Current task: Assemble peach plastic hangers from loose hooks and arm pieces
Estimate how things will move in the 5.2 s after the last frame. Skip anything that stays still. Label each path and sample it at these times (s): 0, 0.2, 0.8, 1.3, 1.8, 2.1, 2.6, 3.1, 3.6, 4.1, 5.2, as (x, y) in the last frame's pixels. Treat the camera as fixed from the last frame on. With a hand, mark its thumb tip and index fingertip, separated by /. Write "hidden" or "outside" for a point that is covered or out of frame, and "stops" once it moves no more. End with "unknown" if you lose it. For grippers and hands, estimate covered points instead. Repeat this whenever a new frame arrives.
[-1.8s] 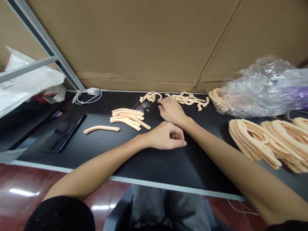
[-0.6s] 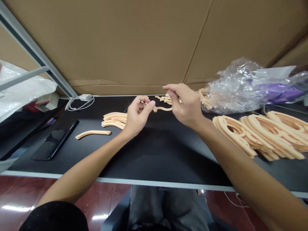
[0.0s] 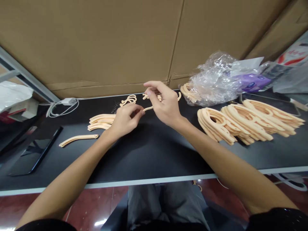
peach plastic hanger hook: (150, 108) (120, 78) (116, 81) (126, 89) (130, 93) (130, 93) (132, 96) (133, 95) (138, 97) (141, 101) (136, 84)
peach curved hanger arm: hidden hidden (129, 118) (142, 110) (144, 113) (144, 115) (144, 110) (146, 111) (146, 115) (147, 118) (144, 109)
left hand: (143, 112)/(143, 114) (124, 96)/(125, 97) (122, 97)/(122, 97) (132, 104)/(132, 104) (137, 107)/(135, 108) (137, 108)/(136, 109) (136, 109)/(137, 110) (136, 110)/(137, 113) (138, 111)/(139, 116) (140, 114)/(140, 120) (131, 100)/(132, 105)
right hand: (150, 91)/(142, 85) (144, 100)/(139, 99) (139, 115)/(137, 116) (151, 109)/(146, 107) (143, 115)/(141, 112) (143, 115)/(141, 116) (145, 109)/(142, 112) (145, 110)/(145, 117) (145, 112)/(148, 119) (146, 114)/(151, 121) (145, 102)/(146, 111)

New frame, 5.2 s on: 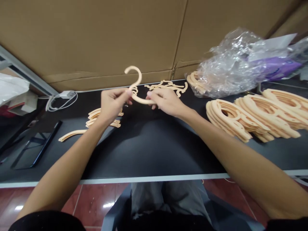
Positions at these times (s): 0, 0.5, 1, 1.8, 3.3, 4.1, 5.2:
peach plastic hanger hook: (136, 72) (95, 55) (109, 61) (123, 75) (144, 96) (144, 96) (145, 92)
peach curved hanger arm: (146, 101) (128, 75) (134, 85) (115, 107) hidden hidden hidden
peach curved hanger arm: hidden (110, 124) (126, 125) (139, 109) (146, 105) stops
left hand: (132, 91)/(132, 97) (102, 76)/(108, 78) (110, 79)/(113, 81) (98, 67)/(110, 86) (141, 105)/(142, 106) (144, 108)/(145, 109) (143, 106)/(144, 108)
right hand: (147, 94)/(148, 103) (118, 140)/(112, 128) (127, 130)/(130, 124) (141, 109)/(139, 111) (148, 104)/(147, 110) (149, 106)/(150, 113) (149, 105)/(154, 112)

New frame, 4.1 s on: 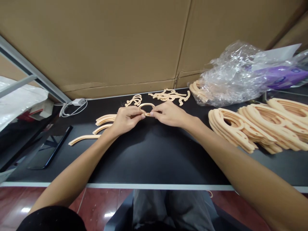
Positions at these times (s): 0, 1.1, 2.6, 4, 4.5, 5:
peach plastic hanger hook: (147, 105) (149, 100) (149, 108) (136, 122) (134, 112) (135, 91)
left hand: (147, 116)/(148, 117) (146, 113)/(147, 115) (146, 117)/(148, 119) (144, 116)/(145, 115) (143, 112)/(142, 111) (138, 105)/(139, 105)
right hand: (152, 113)/(152, 120) (152, 113)/(156, 120) (153, 114)/(153, 120) (148, 111)/(148, 115) stops

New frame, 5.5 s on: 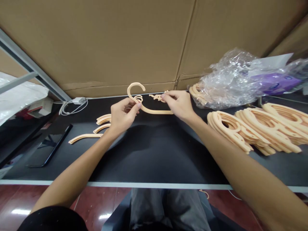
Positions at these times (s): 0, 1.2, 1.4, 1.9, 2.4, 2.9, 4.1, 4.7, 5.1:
peach plastic hanger hook: (133, 87) (147, 113) (147, 113) (145, 113) (140, 112) (132, 115) (125, 111) stops
peach curved hanger arm: hidden hidden hidden (121, 136) (121, 133) (116, 137) (112, 131) stops
peach curved hanger arm: (157, 112) (167, 133) (166, 133) (168, 133) (166, 129) (157, 131) (156, 128) stops
small peach hanger end clip: hidden (173, 108) (171, 109) (172, 113) (169, 113) (168, 114) (167, 118) (167, 124) (168, 128)
left hand: (141, 105)/(140, 105) (150, 122)/(146, 124) (148, 122)/(146, 123) (161, 133)/(162, 132) (163, 131)/(165, 128) (161, 131)/(160, 129) (154, 129)/(155, 131) stops
right hand: (163, 96)/(158, 100) (176, 108)/(172, 107) (173, 109)/(170, 109) (169, 117)/(166, 112) (170, 113)/(169, 114) (170, 113)/(170, 115) (166, 123)/(162, 120) (166, 124)/(168, 128) (165, 126)/(166, 131)

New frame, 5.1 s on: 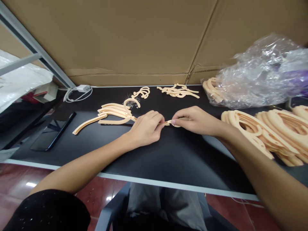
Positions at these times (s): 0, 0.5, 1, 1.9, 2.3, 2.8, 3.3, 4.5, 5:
peach plastic hanger hook: (130, 101) (129, 104) (126, 99) (125, 99) (124, 101) (120, 93) (143, 39) (165, 84) (165, 91)
peach curved hanger arm: (115, 122) (116, 120) (116, 122) (116, 121) (114, 124) (114, 124) (113, 92) (174, 123) (176, 130)
peach curved hanger arm: (163, 123) (163, 124) (163, 124) (163, 125) (162, 125) (164, 115) (162, 94) (128, 104) (125, 116)
small peach hanger end clip: (175, 124) (176, 125) (174, 124) (169, 125) (169, 125) (175, 115) (187, 106) (112, 96) (106, 112)
left hand: (161, 124)/(162, 127) (162, 124)/(162, 128) (163, 124)/(163, 128) (160, 124)/(161, 128) (159, 125)/(160, 128) (162, 118)/(166, 117) (166, 110)/(164, 98) (157, 118)/(162, 98) (166, 119)/(159, 111)
right hand: (172, 122)/(173, 127) (172, 123)/(173, 129) (172, 122)/(171, 127) (173, 123)/(176, 129) (170, 124)/(177, 129) (171, 114)/(172, 117) (182, 106)/(182, 107) (176, 101)/(174, 89) (176, 92)/(171, 92)

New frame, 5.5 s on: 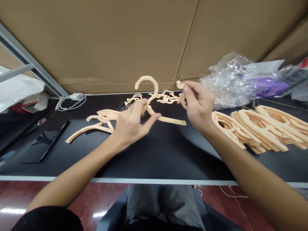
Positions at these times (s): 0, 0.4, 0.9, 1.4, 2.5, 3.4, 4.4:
peach plastic hanger hook: (150, 82) (142, 100) (146, 113) (141, 109) (138, 109) (137, 111) (139, 106)
peach curved hanger arm: (167, 119) (161, 121) (159, 124) (161, 124) (159, 127) (139, 126) (138, 124)
peach curved hanger arm: (114, 118) (107, 134) (110, 120) (117, 123) (113, 128) (115, 126) (117, 126)
small peach hanger end clip: (93, 117) (88, 138) (94, 116) (92, 114) (84, 125) (87, 124) (91, 122)
small peach hanger end clip: (181, 92) (166, 105) (169, 109) (168, 112) (170, 121) (173, 128) (170, 128)
left hand: (157, 115)/(149, 105) (151, 117)/(141, 107) (148, 121)/(142, 115) (160, 124)/(160, 125) (160, 127)/(159, 129) (161, 127)/(161, 131) (161, 129)/(161, 132)
right hand: (186, 87)/(174, 83) (169, 106)/(164, 107) (173, 108)/(168, 110) (171, 111)/(168, 114) (169, 121)/(172, 126) (170, 127)/(173, 132) (171, 128)/(172, 131)

